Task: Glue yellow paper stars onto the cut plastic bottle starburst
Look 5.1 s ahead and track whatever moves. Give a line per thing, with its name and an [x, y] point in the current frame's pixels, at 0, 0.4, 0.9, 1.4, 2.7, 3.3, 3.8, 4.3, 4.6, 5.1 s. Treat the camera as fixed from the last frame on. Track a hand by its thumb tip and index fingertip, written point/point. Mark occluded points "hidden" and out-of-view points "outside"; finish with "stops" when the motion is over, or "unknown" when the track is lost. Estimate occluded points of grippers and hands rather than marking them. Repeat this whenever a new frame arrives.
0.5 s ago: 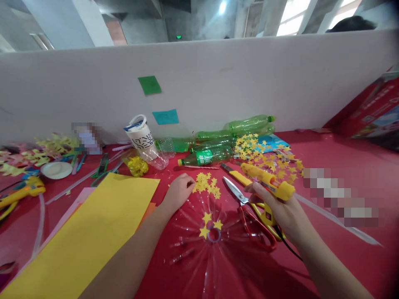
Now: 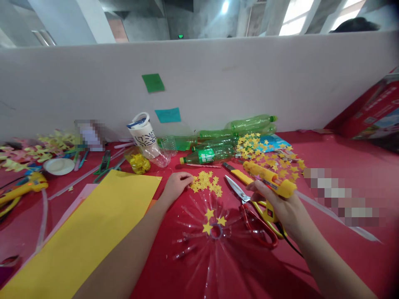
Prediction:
yellow hot glue gun: [271, 180] [271, 180] [281, 181] [284, 206] [276, 224] [278, 220] [267, 215] stops
yellow paper star: [192, 179] [193, 180] [197, 171] [233, 200] hidden [212, 177] stops
left hand: [193, 178]/[194, 183] [194, 180]/[194, 182] [200, 176]/[199, 176] [229, 200]/[229, 200] [242, 225]/[247, 234] [211, 181]/[213, 190] [209, 181]/[212, 190] [208, 183]/[212, 191] stops
right hand: [258, 183]/[251, 190] [257, 181]/[253, 191] [260, 184]/[259, 193] [254, 205]/[254, 205] [249, 216]/[254, 225] [253, 221]/[253, 230] [244, 218]/[253, 230] [245, 218]/[256, 232] [245, 218]/[251, 226] [243, 217]/[256, 233]

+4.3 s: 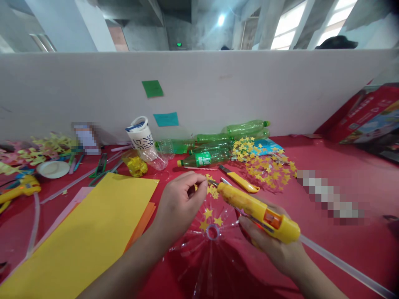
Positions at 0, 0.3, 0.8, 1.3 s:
yellow hot glue gun: [258, 213] [258, 213] [258, 212] [274, 211]
yellow paper star: [208, 178] [209, 178] [208, 178] [228, 206]
left hand: [204, 183]/[208, 191] [204, 183]/[209, 191] [203, 184]/[209, 191] [224, 205]/[225, 213]
right hand: [239, 215]/[250, 229] [239, 216]/[245, 223] [238, 215]/[249, 230] [240, 209]/[237, 207]

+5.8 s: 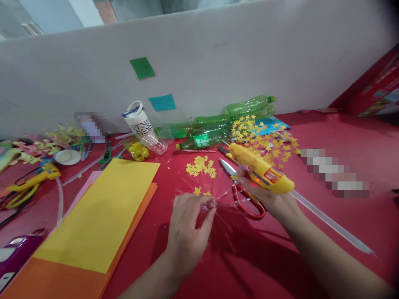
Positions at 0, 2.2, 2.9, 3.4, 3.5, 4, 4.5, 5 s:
yellow hot glue gun: [260, 170] [244, 172] [246, 170] [247, 170] [247, 170] [247, 169] [245, 163] [244, 164]
clear plastic bottle starburst: [210, 205] [207, 212] [206, 199] [206, 196] [205, 194] [206, 198] [204, 193] [205, 192]
yellow paper star: hidden [225, 187] [228, 181] [229, 180] [228, 180] [229, 179] [226, 174] [227, 174]
left hand: [210, 209]/[215, 205] [205, 208]/[203, 213] [205, 208]/[204, 210] [203, 207]/[197, 202] [203, 206]/[194, 194] [202, 205]/[202, 203] [197, 201]/[202, 197] [206, 193]/[206, 192]
right hand: [240, 173]/[242, 174] [230, 184]/[230, 184] [233, 180]/[232, 179] [232, 179]/[235, 180] [232, 179]/[235, 179] [233, 179]/[234, 179] [231, 173]/[232, 173] [231, 173]/[231, 173]

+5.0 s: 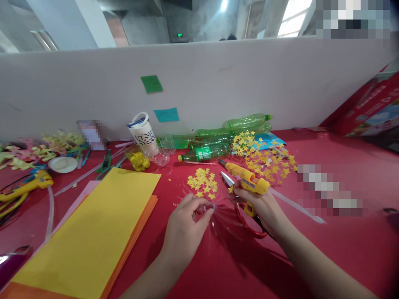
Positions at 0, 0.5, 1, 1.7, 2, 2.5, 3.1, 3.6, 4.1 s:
yellow hot glue gun: [248, 180] [247, 180] [250, 179] [240, 199] [232, 203] [231, 203] [237, 201] [249, 191] [248, 184]
clear plastic bottle starburst: [209, 208] [209, 205] [209, 202] [208, 205] [206, 205] [207, 203] [208, 203] [211, 203] [212, 200]
yellow paper star: [231, 189] [231, 190] [232, 188] [219, 209] [214, 210] [213, 208] [213, 212] hidden hidden
left hand: [211, 208]/[211, 208] [211, 207]/[209, 213] [214, 208]/[212, 207] [214, 211]/[215, 212] [214, 213]/[216, 214] [213, 212]/[216, 215] [213, 207]/[214, 212] stops
right hand: [236, 189]/[236, 189] [235, 189]/[235, 190] [237, 187]/[235, 187] [226, 205]/[226, 205] [222, 209]/[222, 212] [222, 210]/[222, 211] [225, 205]/[228, 211] [234, 195]/[235, 194] [235, 191]/[237, 189]

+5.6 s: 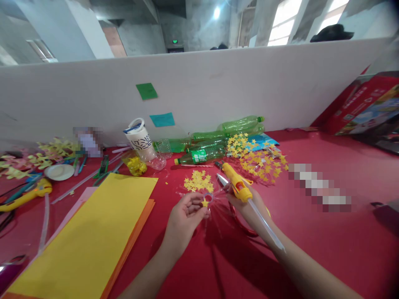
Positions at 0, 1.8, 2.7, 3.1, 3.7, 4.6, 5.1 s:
yellow hot glue gun: [238, 184] [247, 179] [246, 194] [243, 190] [247, 193] stops
clear plastic bottle starburst: [205, 202] [207, 202] [207, 202] [204, 206] [196, 209] [189, 206] [189, 204]
left hand: [208, 207]/[204, 199] [187, 186]/[186, 182] [188, 199]/[186, 192] [184, 205]/[183, 197] [172, 212]/[172, 208] [193, 211]/[193, 193] [195, 209]/[197, 198]
right hand: [230, 195]/[230, 191] [234, 187]/[235, 185] [265, 201]/[249, 191] [240, 194]/[236, 194] [206, 206]/[205, 208] [202, 202]/[200, 207] [203, 206]/[203, 207]

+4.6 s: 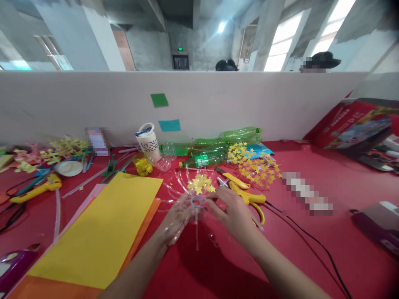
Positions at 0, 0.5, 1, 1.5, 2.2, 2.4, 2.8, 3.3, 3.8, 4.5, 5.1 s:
left hand: [199, 207]/[199, 193] [202, 206]/[202, 197] [203, 200]/[199, 191] [201, 198]/[198, 191] [205, 204]/[202, 196] [204, 205]/[200, 195] stops
right hand: [208, 200]/[207, 204] [210, 203]/[209, 204] [212, 200]/[211, 199] [208, 202]/[204, 205] [209, 203]/[209, 192] [211, 202]/[208, 193] [211, 201]/[206, 197] [210, 201]/[205, 198] [208, 204]/[203, 203] [210, 203]/[203, 201] [210, 203]/[205, 195]

